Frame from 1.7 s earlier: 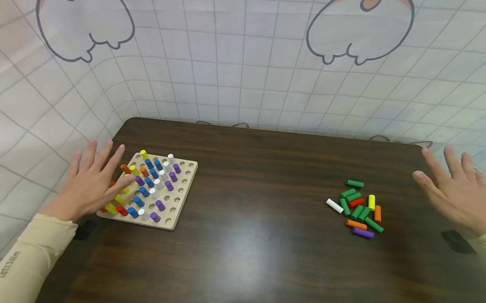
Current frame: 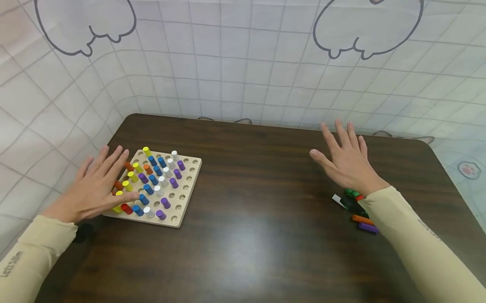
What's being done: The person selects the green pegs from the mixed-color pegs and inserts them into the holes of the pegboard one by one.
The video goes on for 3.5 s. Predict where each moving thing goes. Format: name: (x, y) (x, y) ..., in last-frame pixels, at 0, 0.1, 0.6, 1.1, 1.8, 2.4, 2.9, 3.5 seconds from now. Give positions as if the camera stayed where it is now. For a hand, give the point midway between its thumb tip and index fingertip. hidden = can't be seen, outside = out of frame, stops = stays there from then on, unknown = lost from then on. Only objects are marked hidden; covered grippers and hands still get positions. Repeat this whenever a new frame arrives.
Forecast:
wooden pegboard with colored pegs: (154, 187) (154, 187) (154, 187) (154, 187) (154, 187) (154, 187) (165, 185) (188, 184)
left hand: (137, 172) (136, 172) (136, 179) (136, 183) (122, 188) (132, 192) (144, 191) unknown
right hand: (314, 139) (306, 139) (265, 147) unknown

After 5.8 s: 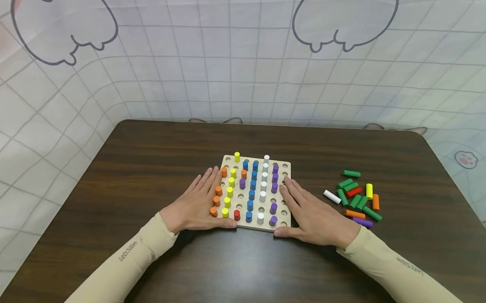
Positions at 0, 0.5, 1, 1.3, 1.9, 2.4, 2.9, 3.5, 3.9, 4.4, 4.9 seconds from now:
right hand: (275, 206) (278, 208) (282, 199) (286, 191) (301, 173) (339, 138) (353, 136) (355, 151) (353, 159) (350, 163) (348, 167)

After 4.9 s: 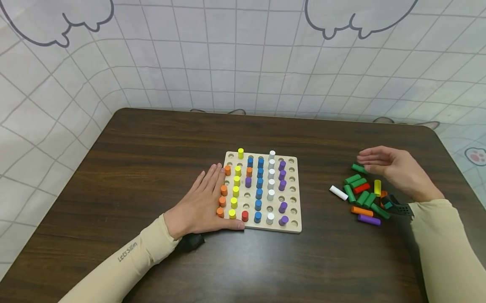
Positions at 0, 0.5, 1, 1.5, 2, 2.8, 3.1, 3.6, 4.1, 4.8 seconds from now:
green peg: (360, 169) (360, 169) (360, 170) (363, 168) (366, 164) (368, 160) (367, 158) (365, 155) (358, 150) (342, 143)
right hand: (356, 162) (353, 166) (354, 168) (357, 166) (358, 162) (359, 158) (359, 156) (359, 152) (353, 148) (342, 140)

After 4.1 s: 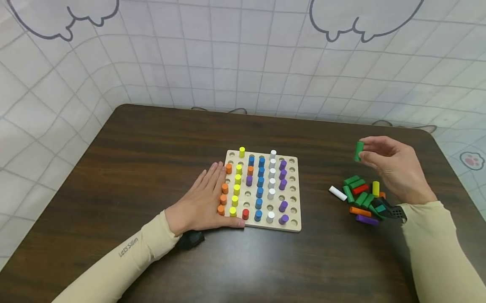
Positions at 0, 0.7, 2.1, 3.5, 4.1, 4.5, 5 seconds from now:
green peg: (359, 151) (345, 143) (311, 123) (301, 143) (298, 148) (295, 152) (294, 154)
right hand: (353, 149) (342, 141) (309, 121) (297, 140) (295, 146) (292, 149) (291, 151)

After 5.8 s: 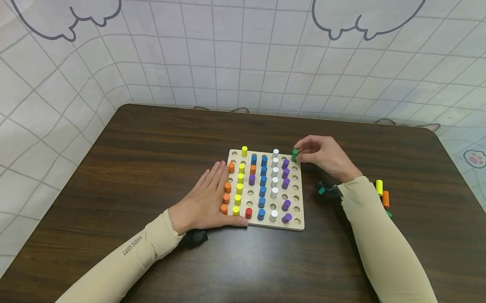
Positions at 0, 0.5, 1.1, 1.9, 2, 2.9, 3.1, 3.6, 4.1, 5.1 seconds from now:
green peg: hidden hidden hidden (354, 180) (354, 180) (354, 180) (354, 180) (353, 175) (351, 172) (346, 171)
right hand: (293, 154) (293, 155) (294, 155) (316, 151) (320, 154) (343, 174) (346, 175) (346, 171) (345, 170) (339, 172)

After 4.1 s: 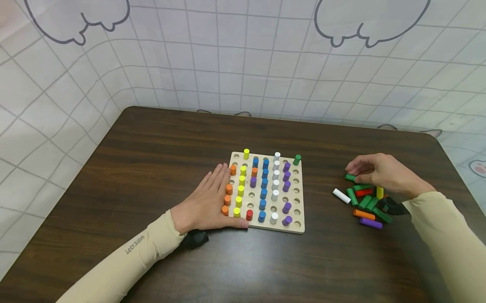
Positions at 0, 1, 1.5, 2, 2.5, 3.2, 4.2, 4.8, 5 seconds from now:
green peg: (352, 178) (347, 177) (343, 175) (339, 170) (334, 166) (323, 156) (308, 147) (302, 151) (301, 155)
right hand: (346, 176) (340, 177) (337, 175) (335, 171) (329, 167) (320, 153) (306, 145) (300, 150) (299, 154)

